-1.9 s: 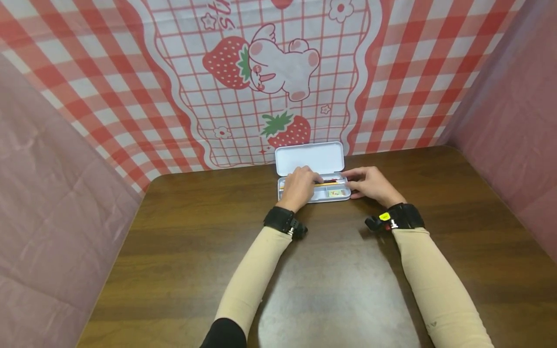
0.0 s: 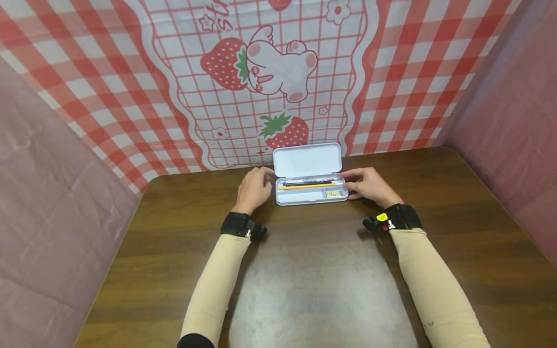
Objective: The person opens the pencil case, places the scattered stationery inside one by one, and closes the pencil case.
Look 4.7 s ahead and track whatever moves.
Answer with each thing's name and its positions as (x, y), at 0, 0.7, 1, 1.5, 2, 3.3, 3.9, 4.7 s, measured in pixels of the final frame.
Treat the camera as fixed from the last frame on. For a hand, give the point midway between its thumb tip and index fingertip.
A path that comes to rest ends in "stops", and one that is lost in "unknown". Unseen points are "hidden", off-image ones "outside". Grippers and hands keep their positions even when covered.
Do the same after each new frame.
left hand: (276, 178) (282, 190) (285, 193) (286, 193) stops
right hand: (345, 181) (345, 181) (345, 181) (345, 181) (349, 166) (323, 176) (322, 192) (323, 195)

